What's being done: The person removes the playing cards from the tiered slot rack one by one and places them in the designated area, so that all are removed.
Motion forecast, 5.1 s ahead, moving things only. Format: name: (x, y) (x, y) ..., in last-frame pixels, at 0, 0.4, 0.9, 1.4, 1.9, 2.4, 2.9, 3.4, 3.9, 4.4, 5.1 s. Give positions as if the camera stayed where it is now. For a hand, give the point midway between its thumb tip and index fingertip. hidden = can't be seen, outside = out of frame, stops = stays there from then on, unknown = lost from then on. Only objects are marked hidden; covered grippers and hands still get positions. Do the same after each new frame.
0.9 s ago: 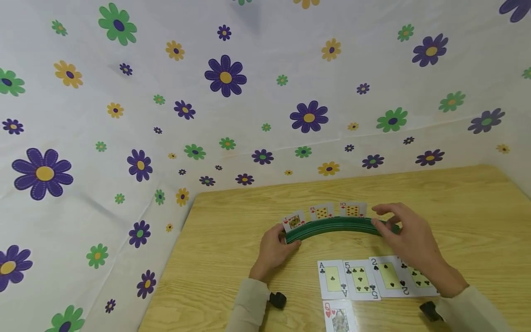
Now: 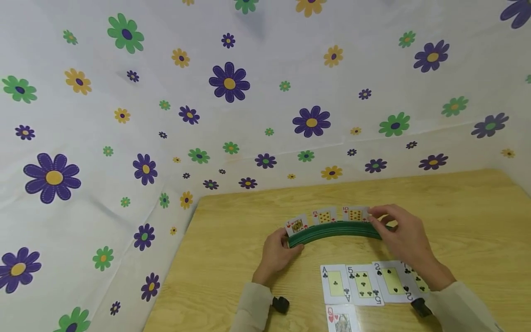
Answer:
ten of diamonds card: (355, 215) (356, 215) (356, 215) (357, 217) (362, 218) (374, 233) (379, 252) (375, 283) (375, 309) (376, 319) (374, 321)
right hand: (368, 215) (367, 215) (367, 211) (367, 212) (375, 214) (387, 223) (392, 244) (387, 267) (382, 286) (382, 295) (381, 297)

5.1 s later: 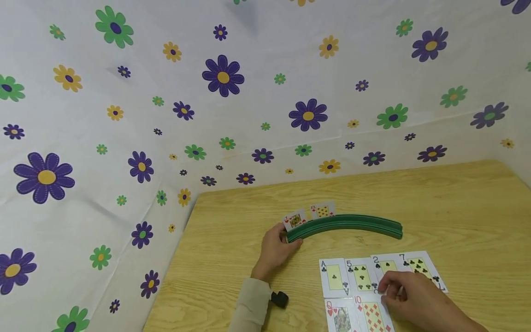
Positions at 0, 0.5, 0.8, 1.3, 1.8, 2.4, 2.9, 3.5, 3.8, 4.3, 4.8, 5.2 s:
eight of diamonds card: (323, 211) (323, 211) (323, 211) (323, 211) (323, 211) (323, 212) (324, 212) (327, 213) (332, 215) (347, 226) (362, 245) (374, 258)
right hand: (379, 291) (370, 279) (358, 259) (335, 233) (335, 210) (333, 205) (334, 207) (337, 206) (344, 207) (357, 213) (372, 228) (382, 238)

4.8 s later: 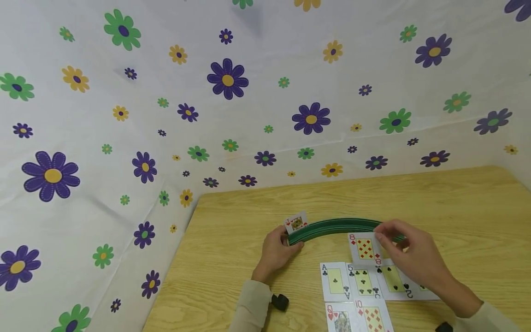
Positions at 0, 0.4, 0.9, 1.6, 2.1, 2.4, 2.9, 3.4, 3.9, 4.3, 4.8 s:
eight of diamonds card: (364, 249) (376, 262) (387, 279) (402, 300) (408, 315) (408, 317) (407, 320) stops
right hand: (374, 232) (384, 243) (393, 255) (405, 271) (409, 286) (409, 290) (409, 293) (396, 279) (371, 265) (343, 245) (317, 221)

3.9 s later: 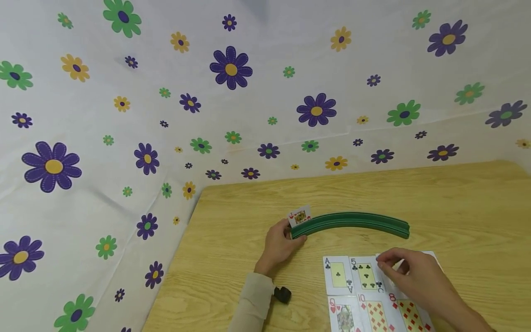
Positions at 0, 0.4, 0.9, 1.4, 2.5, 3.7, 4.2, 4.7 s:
jack of hearts card: (300, 218) (300, 218) (300, 218) (300, 218) (300, 216) (354, 223) (381, 245) (403, 256)
right hand: (375, 260) (347, 240) (321, 216) (310, 202) (308, 208) (364, 213) (390, 232) (410, 241)

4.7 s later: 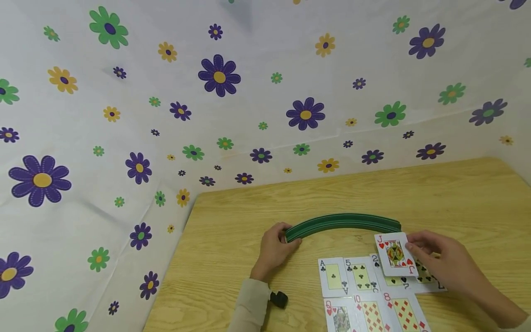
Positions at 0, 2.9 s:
jack of hearts card: (396, 255) (442, 314)
right hand: (402, 240) (442, 284)

